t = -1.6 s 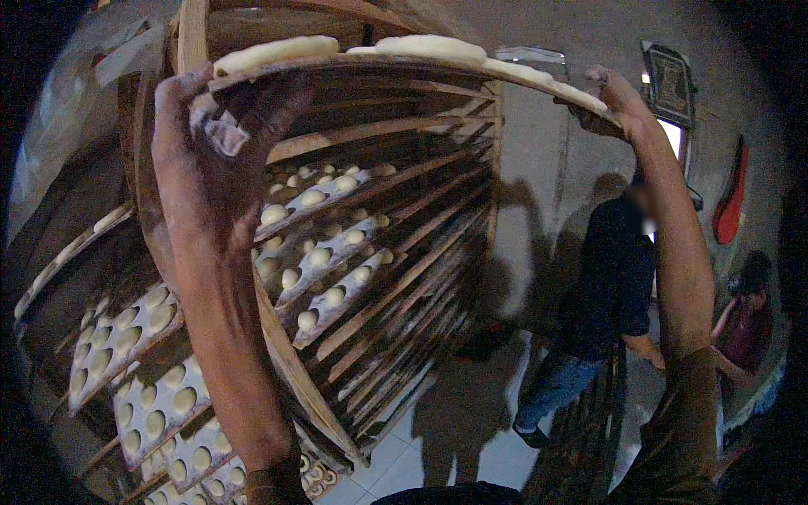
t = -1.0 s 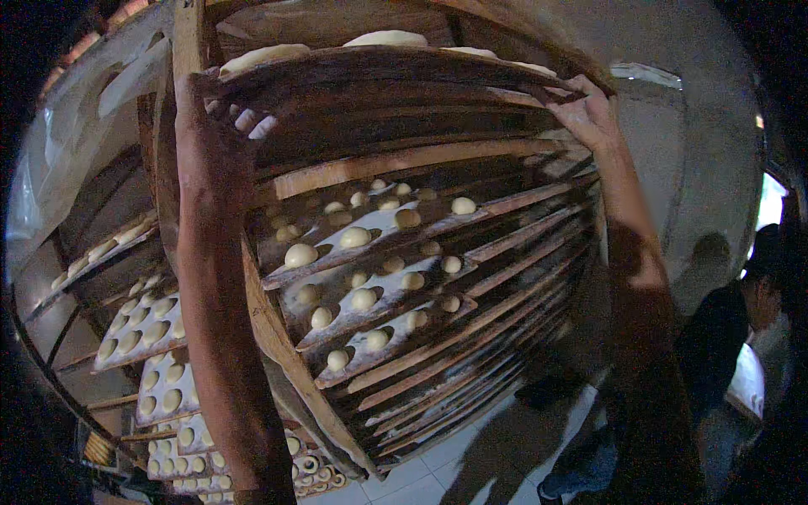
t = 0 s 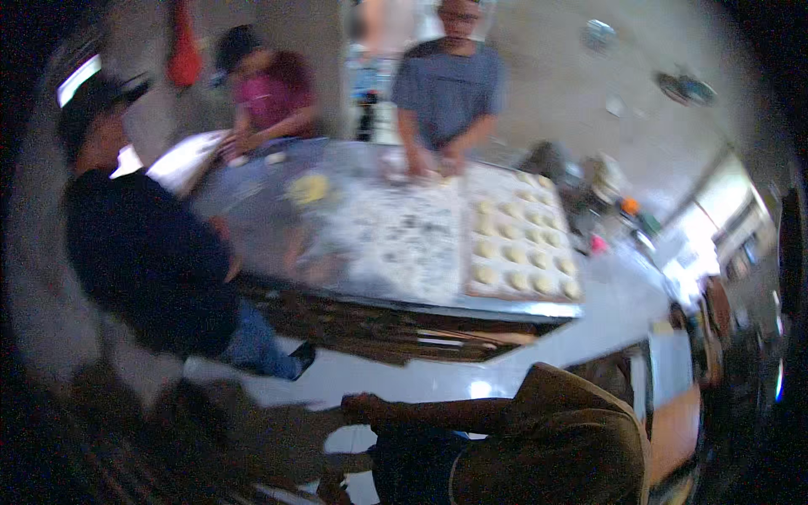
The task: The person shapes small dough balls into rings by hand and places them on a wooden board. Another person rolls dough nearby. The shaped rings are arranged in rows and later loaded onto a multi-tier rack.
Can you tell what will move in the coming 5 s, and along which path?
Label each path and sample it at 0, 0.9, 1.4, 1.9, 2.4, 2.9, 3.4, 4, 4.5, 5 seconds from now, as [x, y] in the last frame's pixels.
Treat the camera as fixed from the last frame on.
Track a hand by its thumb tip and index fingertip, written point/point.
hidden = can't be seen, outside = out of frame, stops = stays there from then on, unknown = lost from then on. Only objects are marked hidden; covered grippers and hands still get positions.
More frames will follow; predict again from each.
dough piece: [484, 274] [481, 280] [390, 264] stops
dough piece: [518, 280] [517, 290] [437, 259] [440, 259] [449, 263] [463, 266] [477, 277] [490, 290] [478, 284] [482, 291]
left hand: [334, 440]/[332, 437] [485, 293]/[477, 283] [390, 269]/[379, 253] [437, 275]/[434, 274] [440, 279]/[437, 265] [440, 261]/[441, 264] [450, 267]/[450, 274] [453, 282]/[458, 284] [445, 284]/[439, 283] [474, 282]/[464, 274]
right hand: [332, 414]/[339, 413] [502, 300]/[505, 296] [429, 266]/[436, 262] [444, 273]/[454, 258] [451, 274]/[452, 258] [467, 254]/[458, 277] [481, 259]/[476, 279] [497, 277]/[486, 293] [488, 290]/[492, 282] [504, 278]/[509, 262]

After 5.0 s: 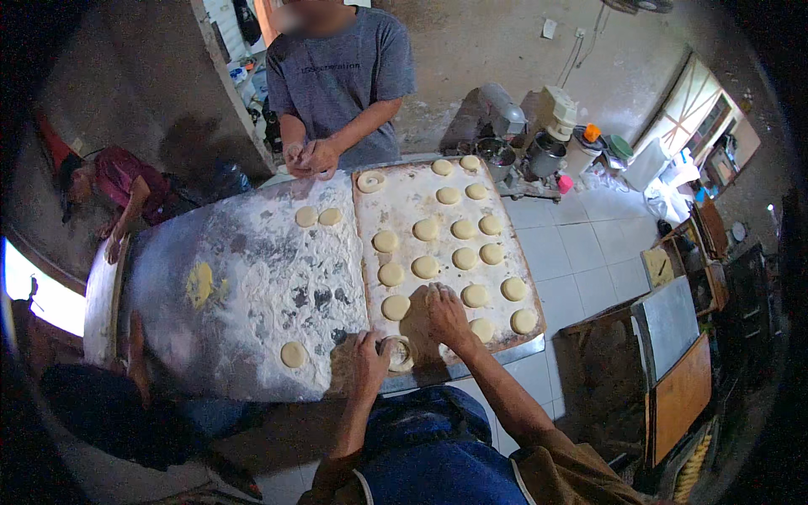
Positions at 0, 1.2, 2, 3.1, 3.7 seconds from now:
dough piece: [437, 298] [328, 330] [358, 336] [396, 336] [395, 337]
left hand: [385, 342]/[373, 334] [329, 337]/[324, 329] [341, 329]/[342, 321] [367, 323]/[379, 330] [370, 329]/[379, 336]
right hand: [428, 311]/[429, 292] [339, 338]/[343, 319] [364, 319]/[364, 337] [403, 323]/[406, 344] [398, 329]/[401, 342]

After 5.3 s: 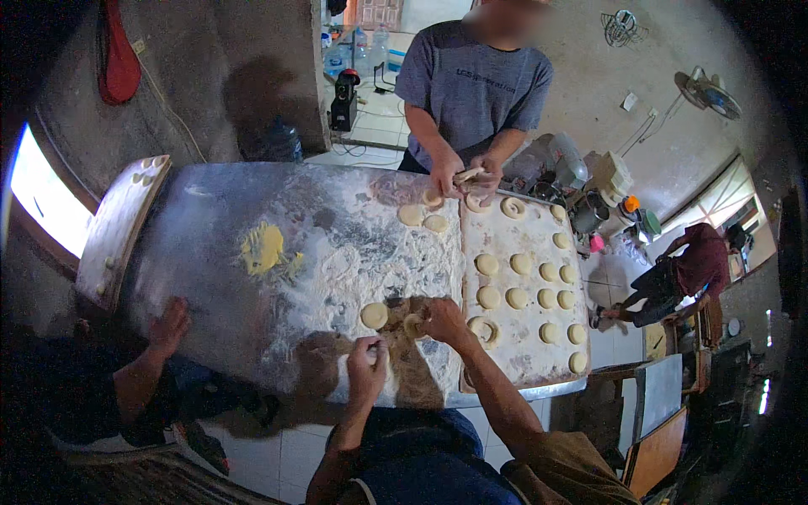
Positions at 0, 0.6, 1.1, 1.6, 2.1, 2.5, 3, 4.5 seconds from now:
dough piece: [415, 324] [431, 345] [465, 353] [492, 360] [505, 374] [515, 380] [522, 369] [521, 369]
dough piece: [549, 332] [549, 332] [549, 332] [549, 332] [549, 332] [549, 332] [549, 332] [412, 338]
left hand: [382, 343]/[376, 338] [420, 344]/[417, 331] [440, 337]/[440, 329] [465, 341]/[466, 347] [467, 352]/[471, 360] [489, 359]/[485, 364] [492, 345]/[486, 352] [405, 349]/[398, 342]
right hand: [419, 323]/[426, 308] [430, 356]/[444, 331] [485, 330]/[465, 356] [515, 349]/[493, 363] [524, 371]/[505, 379] [524, 376]/[516, 387] [521, 379]/[525, 364] [422, 345]/[429, 332]

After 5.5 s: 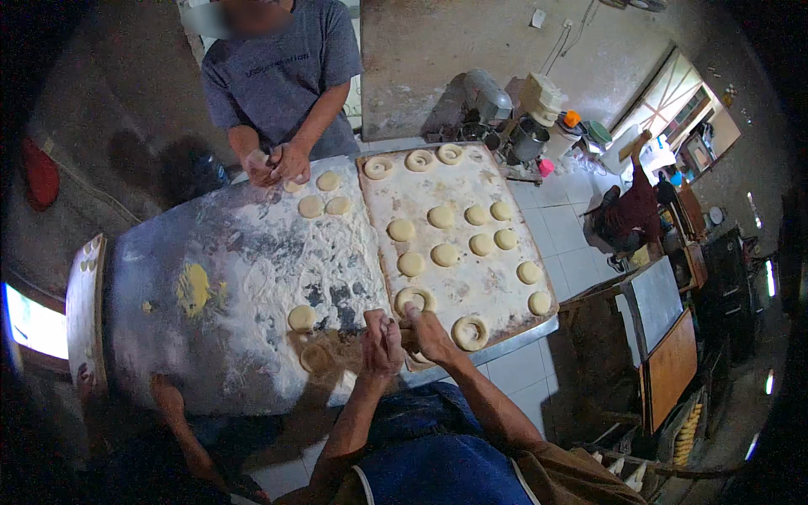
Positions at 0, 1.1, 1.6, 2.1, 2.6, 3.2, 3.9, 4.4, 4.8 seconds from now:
dough piece: [407, 336] [482, 321] [464, 320] [457, 289] stops
dough piece: [540, 303] [540, 303] [540, 303] [540, 303] [531, 304] [328, 301] [357, 323] [387, 323] [430, 323]
left hand: [377, 322]/[377, 317] [452, 304]/[447, 320] [406, 307]/[420, 313] [434, 280]/[425, 276] [425, 286]/[413, 280] [303, 344]/[298, 345] [358, 328]/[354, 320] [381, 330]/[374, 312] [404, 308]/[409, 310]
right hand: [406, 306]/[400, 333] [491, 307]/[480, 327] [486, 305]/[476, 322] [475, 304]/[490, 274] [530, 311]/[539, 295] [339, 295]/[341, 286] [362, 330]/[368, 301] [401, 309]/[401, 310] [439, 300]/[431, 328]

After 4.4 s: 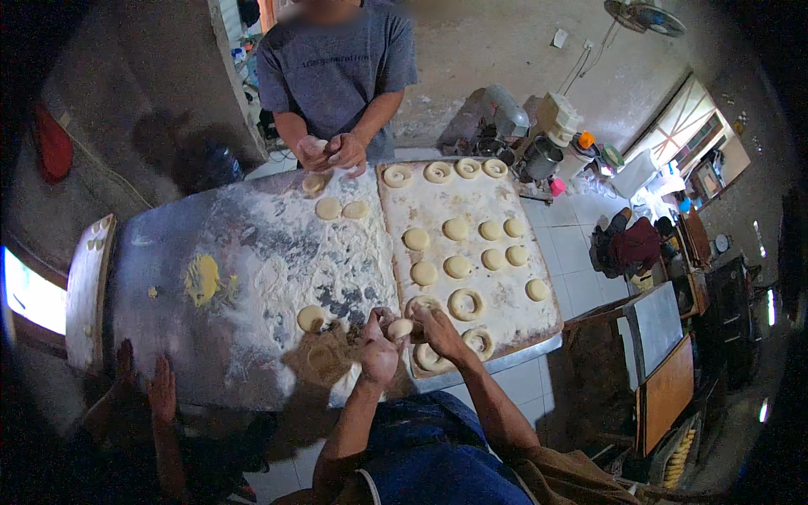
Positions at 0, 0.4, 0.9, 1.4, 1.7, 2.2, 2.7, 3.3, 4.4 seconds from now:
dough piece: [399, 330] [444, 333] [478, 344] [503, 350] [508, 353] [515, 334] stops
dough piece: [537, 289] [537, 289] [537, 289] [537, 289] [537, 289] [537, 289] [528, 286] [383, 336] [401, 336]
left hand: [392, 336]/[386, 318] [416, 316]/[420, 319] [431, 320]/[437, 315] [461, 331]/[462, 335] [468, 323]/[471, 339] [484, 314]/[475, 313] [494, 321]/[484, 313] [312, 350]/[308, 349] [386, 346]/[381, 322]
right hand: [413, 317]/[413, 318] [451, 311]/[441, 338] [494, 331]/[478, 351] [507, 342]/[496, 357] [512, 347]/[503, 356] [517, 341]/[528, 326] [522, 294]/[525, 283] [385, 334]/[388, 322] [420, 312]/[409, 319]

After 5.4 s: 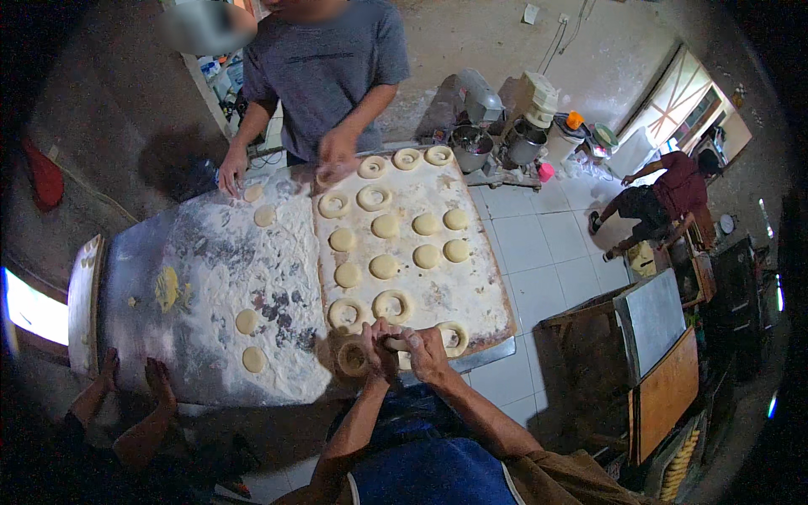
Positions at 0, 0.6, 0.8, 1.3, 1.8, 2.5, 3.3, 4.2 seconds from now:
dough piece: [396, 342] [425, 336] [427, 334] [444, 325] [444, 294] [419, 299] stops
dough piece: [425, 256] [425, 256] [425, 256] [425, 256] [425, 256] [424, 250] hidden [262, 356]
dough piece: [456, 250] [456, 250] [456, 250] [456, 250] [456, 250] [442, 257] [265, 328] [301, 341]
left hand: [375, 323]/[387, 331] [391, 318]/[400, 330] [391, 316]/[401, 326] [410, 303]/[412, 313] [428, 288]/[418, 281] [429, 257]/[421, 243] [268, 337]/[263, 330] [297, 329]/[298, 322]
right hand: [404, 328]/[409, 349] [437, 322]/[426, 342] [433, 323]/[428, 339] [449, 315]/[442, 330] [461, 293]/[471, 267] [437, 262]/[445, 253] [291, 329]/[291, 314] [302, 317]/[310, 338]

